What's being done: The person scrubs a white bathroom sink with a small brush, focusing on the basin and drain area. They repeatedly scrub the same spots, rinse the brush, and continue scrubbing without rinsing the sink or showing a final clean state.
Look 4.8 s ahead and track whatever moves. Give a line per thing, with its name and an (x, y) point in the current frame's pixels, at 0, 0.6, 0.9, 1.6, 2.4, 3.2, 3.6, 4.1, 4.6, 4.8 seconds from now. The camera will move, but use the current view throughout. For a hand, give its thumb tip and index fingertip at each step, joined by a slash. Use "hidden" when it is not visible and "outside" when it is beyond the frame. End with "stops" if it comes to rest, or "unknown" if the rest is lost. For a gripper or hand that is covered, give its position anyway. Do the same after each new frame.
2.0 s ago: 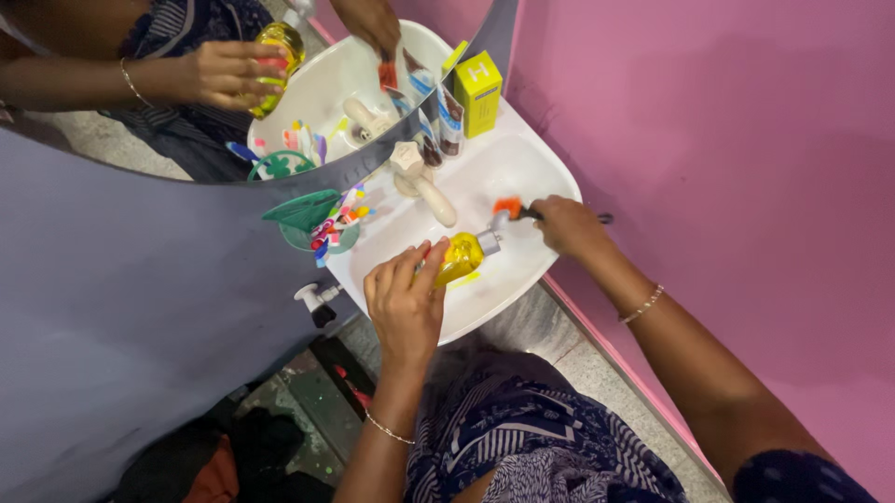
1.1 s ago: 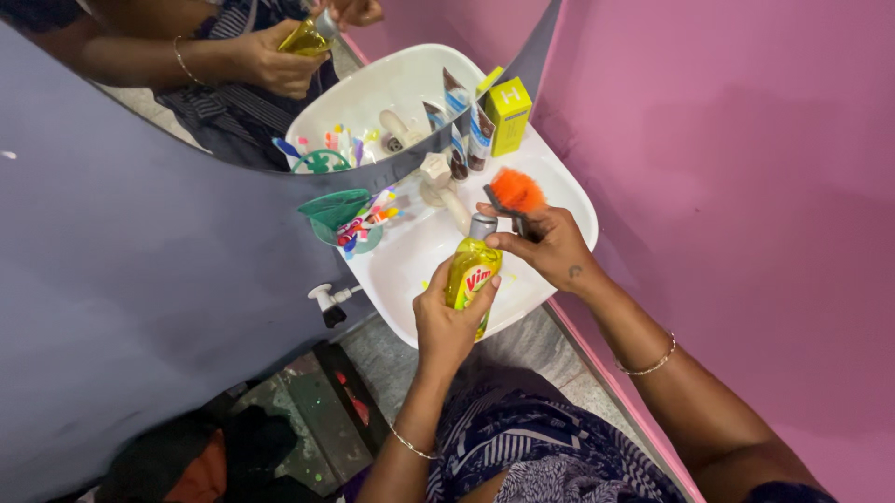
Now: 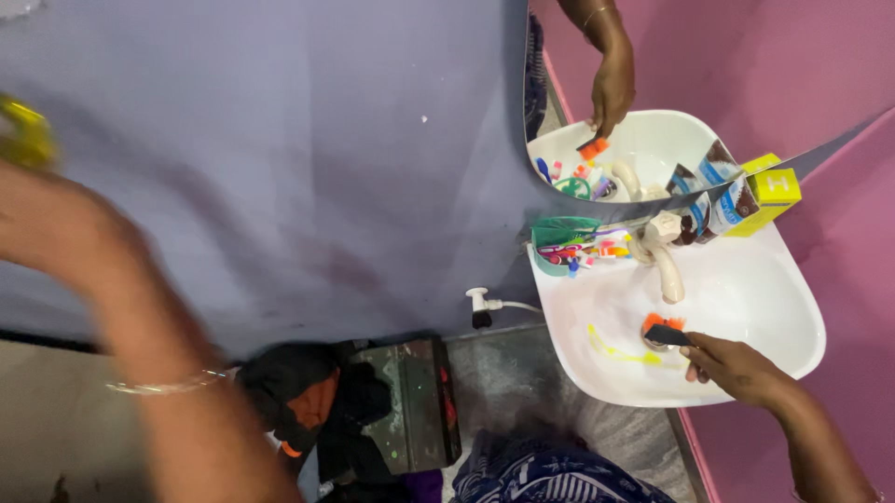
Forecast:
black scrub brush with orange bristles: (677, 337) (687, 323) (706, 340) (696, 343) (644, 349) (612, 306) (627, 310) (667, 314) (657, 323) (663, 319)
left hand: (220, 204)/(140, 226) (439, 211)/(425, 193) (461, 281)/(455, 270) (581, 360)/(581, 358) (573, 343)/(580, 319) (569, 342)/(574, 310) (572, 342)/(575, 312) (575, 339)/(579, 316) stops
right hand: (683, 349)/(684, 358) (700, 336)/(695, 309) (698, 348)/(695, 324) (670, 345)/(679, 338) (626, 355)/(635, 343) (592, 313)/(596, 307) (613, 314)/(614, 312) (651, 319)/(651, 313) (642, 330)/(645, 320) (641, 327)/(643, 318)

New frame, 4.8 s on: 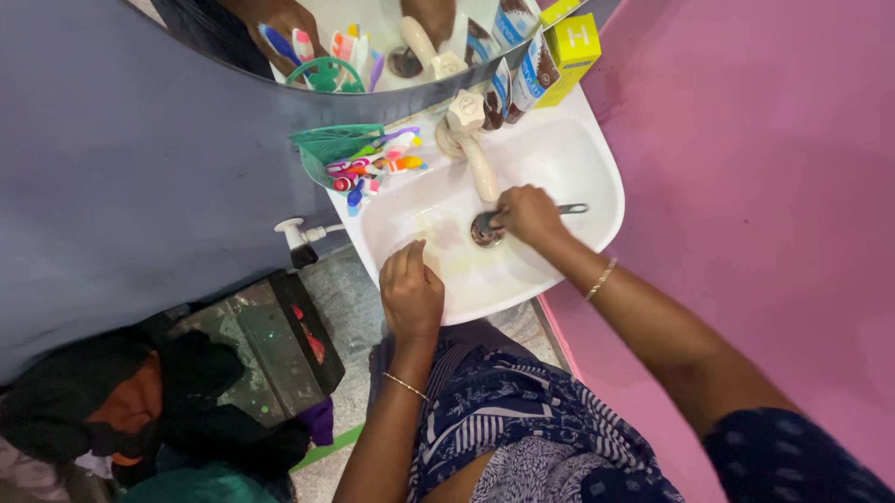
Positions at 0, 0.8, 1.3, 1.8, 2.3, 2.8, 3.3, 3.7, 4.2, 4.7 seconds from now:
black scrub brush with orange bristles: (512, 218) (513, 237) (518, 220) (520, 214) (520, 222) (516, 237) (520, 227) (517, 216) (543, 210) (547, 219)
right hand: (492, 231)/(494, 221) (510, 238)/(500, 229) (506, 229)/(503, 211) (508, 231)/(509, 220) (515, 242)/(509, 224) (510, 240)/(503, 223) (518, 234)/(512, 218) (503, 232)/(503, 216) (535, 221)/(531, 202) (538, 228)/(537, 213)

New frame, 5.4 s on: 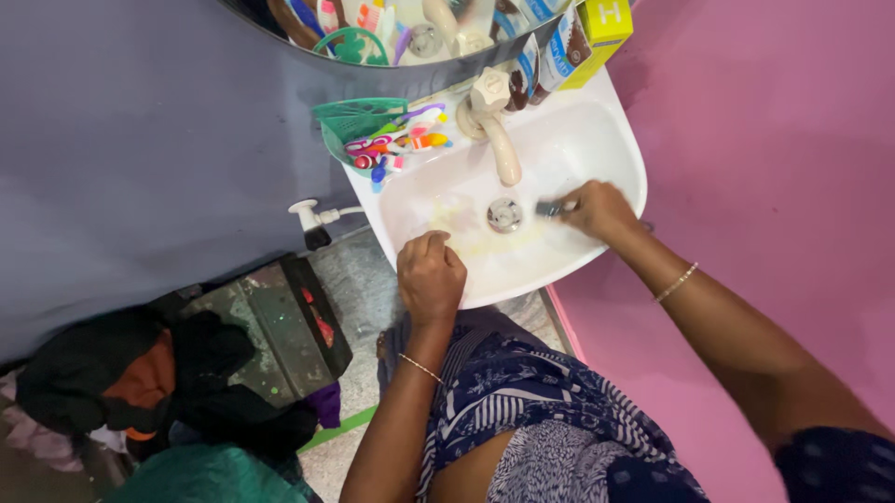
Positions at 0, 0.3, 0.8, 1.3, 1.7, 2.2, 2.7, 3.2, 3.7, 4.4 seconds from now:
black scrub brush with orange bristles: (571, 212) (556, 227) (605, 221) (602, 223) (590, 219) (594, 223) (605, 223) (578, 203) (572, 200) (563, 223)
right hand: (561, 224)/(557, 205) (551, 238)/(545, 216) (593, 236)/(599, 225) (591, 240)/(602, 224) (577, 236)/(586, 219) (579, 242)/(585, 225) (600, 237)/(597, 227) (566, 213)/(558, 197) (557, 207)/(557, 190) (552, 229)/(545, 213)

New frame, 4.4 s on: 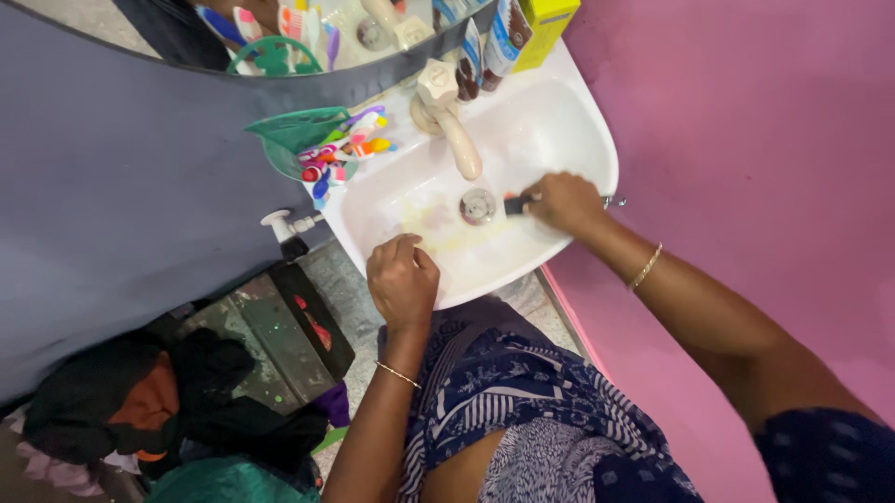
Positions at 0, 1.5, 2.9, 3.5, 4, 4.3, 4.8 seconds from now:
black scrub brush with orange bristles: (543, 204) (550, 189) (554, 181) (549, 191) (547, 168) (539, 208) (531, 216)
right hand: (532, 211)/(524, 196) (534, 193)/(528, 188) (537, 180)/(543, 181) (528, 197)/(539, 196) (538, 175)/(539, 153) (532, 210)/(515, 188) (531, 215)/(512, 200)

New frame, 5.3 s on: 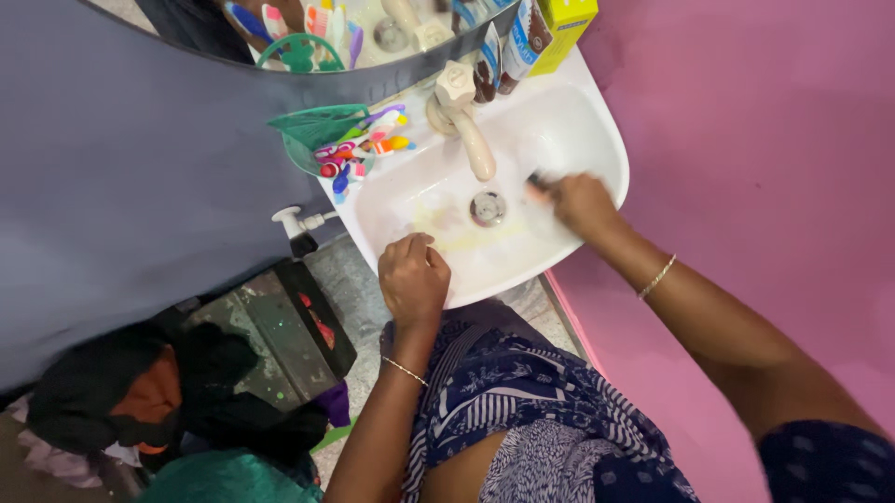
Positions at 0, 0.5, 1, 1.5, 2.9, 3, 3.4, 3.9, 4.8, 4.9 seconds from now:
black scrub brush with orange bristles: (558, 194) (559, 183) (554, 195) (556, 207) (547, 193) (552, 188) (555, 200) (558, 204) (540, 209) (539, 199)
right hand: (554, 197)/(543, 198) (556, 183)/(549, 173) (550, 193)/(539, 179) (549, 201)/(561, 222) (543, 194)/(544, 199) (545, 185)/(545, 187) (551, 205)/(540, 188) (548, 210)/(547, 204) (529, 211)/(527, 207) (529, 200)/(532, 201)

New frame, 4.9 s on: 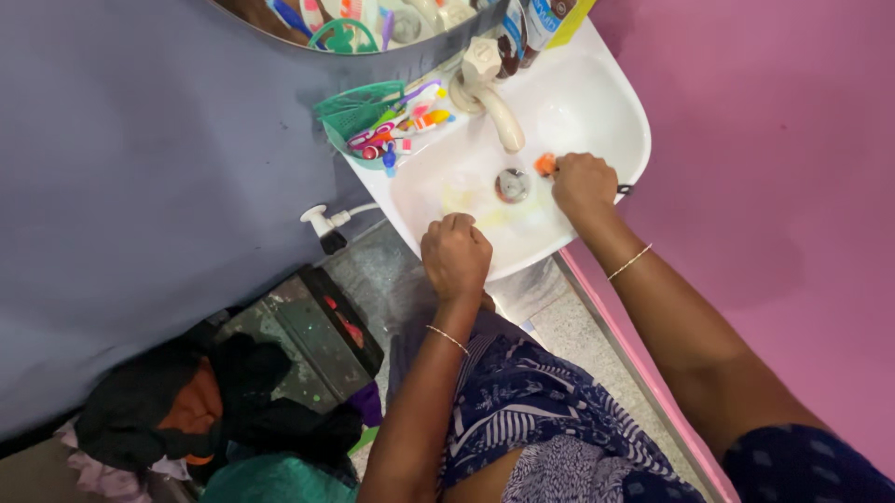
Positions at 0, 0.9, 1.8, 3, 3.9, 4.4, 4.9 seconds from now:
black scrub brush with orange bristles: (569, 172) (572, 175) (578, 182) (570, 165) (581, 144) (562, 211) (591, 167)
right hand: (560, 173)/(562, 174) (558, 178)/(558, 173) (566, 185)/(566, 182) (558, 171)/(557, 165) (569, 157)/(567, 130) (566, 193)/(560, 192) (584, 174)/(584, 173)

